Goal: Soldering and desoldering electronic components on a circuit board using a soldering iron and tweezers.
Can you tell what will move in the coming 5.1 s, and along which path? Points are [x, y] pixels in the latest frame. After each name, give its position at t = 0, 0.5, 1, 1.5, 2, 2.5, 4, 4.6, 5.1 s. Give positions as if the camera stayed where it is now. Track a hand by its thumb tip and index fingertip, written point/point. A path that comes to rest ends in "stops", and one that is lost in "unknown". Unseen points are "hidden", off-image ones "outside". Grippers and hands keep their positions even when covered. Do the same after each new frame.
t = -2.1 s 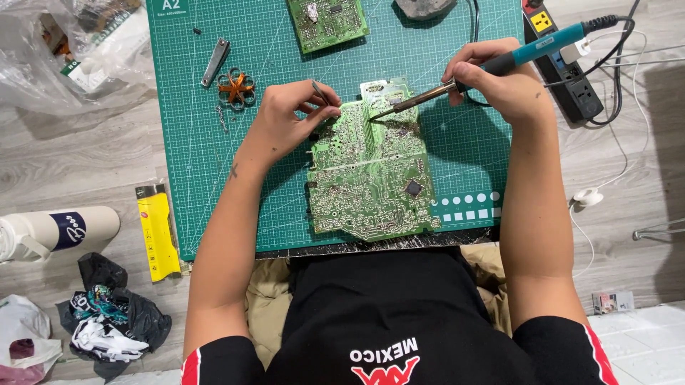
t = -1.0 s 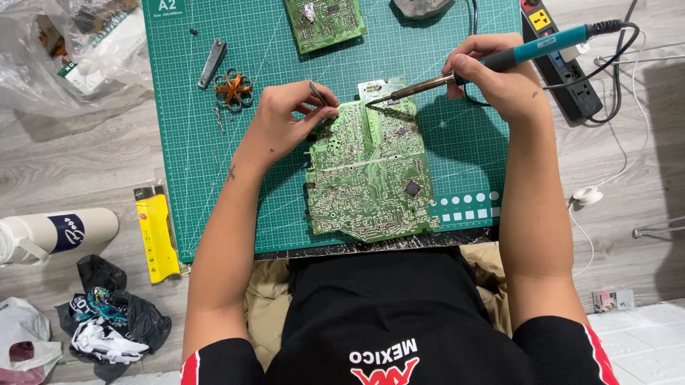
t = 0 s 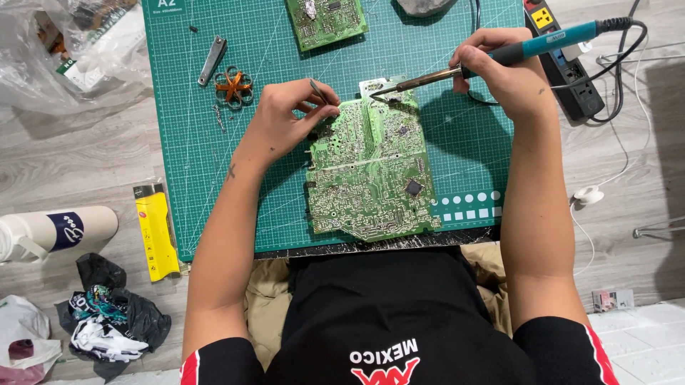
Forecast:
teal-handled soldering iron: [502, 56] [504, 55] [505, 54] [504, 54] [500, 56] [500, 58] [491, 68] [490, 75] [489, 77]
right hand: [457, 55]/[454, 65] [461, 52]/[456, 61] [463, 50]/[459, 60] [463, 50]/[458, 59] [456, 54]/[453, 64] [457, 56]/[452, 65] [450, 77]/[446, 81] [447, 87]/[446, 94] [447, 90]/[447, 96]

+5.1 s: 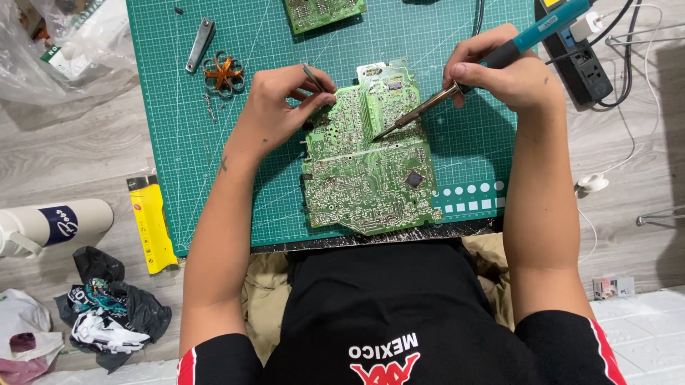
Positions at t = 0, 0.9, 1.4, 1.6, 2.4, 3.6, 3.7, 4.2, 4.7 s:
teal-handled soldering iron: [495, 62] [496, 62] [496, 61] [498, 59] [499, 54] [499, 47] [499, 45] [502, 41] [503, 41]
right hand: [450, 76]/[450, 83] [453, 76]/[448, 83] [452, 77]/[448, 81] [453, 73]/[451, 78] [454, 63]/[449, 70] [454, 45]/[449, 57] [453, 45]/[448, 57] [456, 41]/[452, 51] [459, 38]/[455, 49]

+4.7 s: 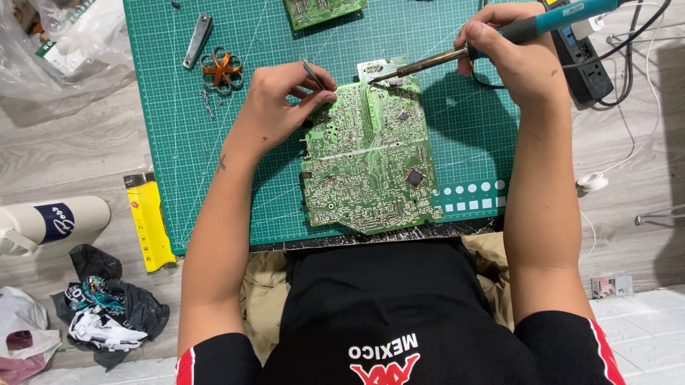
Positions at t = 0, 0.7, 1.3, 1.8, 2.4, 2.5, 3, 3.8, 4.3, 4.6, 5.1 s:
left hand: [336, 96]/[333, 87] [335, 97]/[332, 87] [337, 94]/[334, 85] [338, 90]/[336, 71] [336, 89]/[335, 70] [338, 89]/[336, 70] [337, 87]/[333, 71] [332, 86]/[338, 69] [330, 93]/[338, 83] [337, 91]/[340, 80] [343, 96]/[344, 83]
right hand: [465, 30]/[460, 42] [466, 29]/[459, 37] [465, 26]/[461, 39] [465, 27]/[462, 39] [467, 28]/[460, 39] [463, 30]/[457, 41] [456, 37]/[452, 48] [460, 48]/[453, 54] stops

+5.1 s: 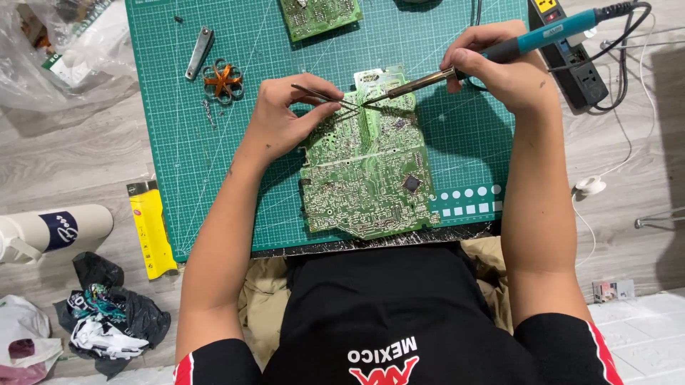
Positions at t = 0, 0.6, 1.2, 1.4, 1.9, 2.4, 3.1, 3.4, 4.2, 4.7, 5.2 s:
metal tweezers: [322, 96] [323, 97] [323, 99] [324, 101] [325, 100] [324, 102] [318, 100] [319, 98] [315, 94] [313, 92] [299, 81]
left hand: [340, 107]/[340, 95] [339, 107]/[340, 97] [338, 109]/[341, 97] [339, 108]/[342, 98] [337, 108]/[342, 97] [335, 109]/[342, 97] [329, 106]/[336, 95] [331, 105]/[334, 92] [329, 102]/[331, 94] [331, 99]/[328, 94] [319, 87]/[316, 85]

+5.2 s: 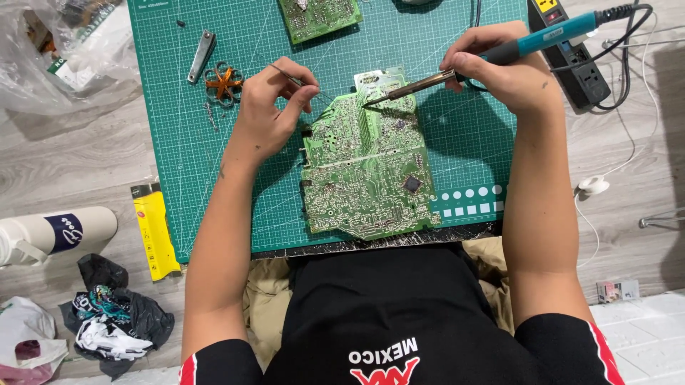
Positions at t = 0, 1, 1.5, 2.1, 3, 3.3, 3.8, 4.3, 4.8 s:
metal tweezers: [299, 82] [310, 90] [314, 99] [311, 117] [302, 95] [311, 90] stops
large green circuit board: [367, 158] [367, 158] [367, 158] [387, 154] [394, 155] stops
left hand: [318, 89]/[315, 86] [324, 96]/[324, 95] [329, 107]/[326, 103] [332, 122]/[324, 125] [314, 84]/[278, 99] [380, 239]/[382, 225] [414, 356]/[399, 349] [299, 94]/[312, 91] [300, 95]/[295, 88]
right hand: [452, 65]/[445, 64] [451, 64]/[444, 64] [452, 64]/[444, 64] [463, 59]/[452, 63] [448, 69]/[440, 74] [449, 69]/[442, 74] [446, 74]/[440, 79] [450, 65]/[441, 72] [444, 68]/[436, 79]

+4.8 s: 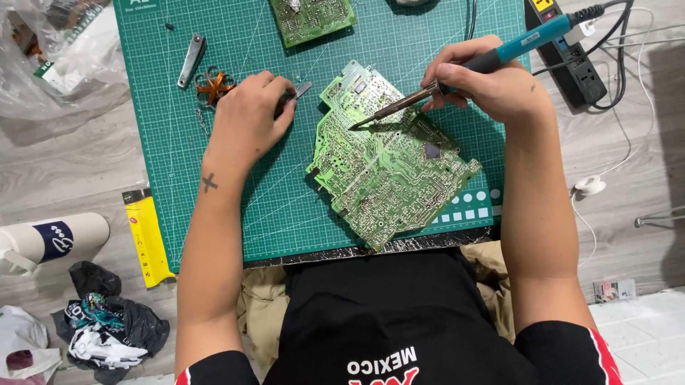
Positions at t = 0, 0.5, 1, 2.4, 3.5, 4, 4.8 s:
teal-handled soldering iron: [478, 65] [477, 63] [480, 71] [483, 66] [494, 60] [495, 70] [497, 63]
metal tweezers: [295, 94] [295, 94] [295, 94] [295, 94] [295, 94] [295, 94] [277, 92]
large green circuit board: [385, 159] [385, 159] [383, 166] [379, 162] [373, 166] stops
left hand: [288, 99]/[283, 92] [304, 163]/[287, 166] [302, 167]/[288, 154] [300, 155]/[307, 135] [299, 152]/[307, 141] [296, 128]/[292, 91] [284, 96]/[282, 84]
right hand: [435, 72]/[427, 82] [432, 73]/[427, 80] [437, 83]/[428, 93] [436, 79]/[433, 91] [453, 67]/[443, 73] [457, 88]/[444, 96] [453, 72]/[452, 79]

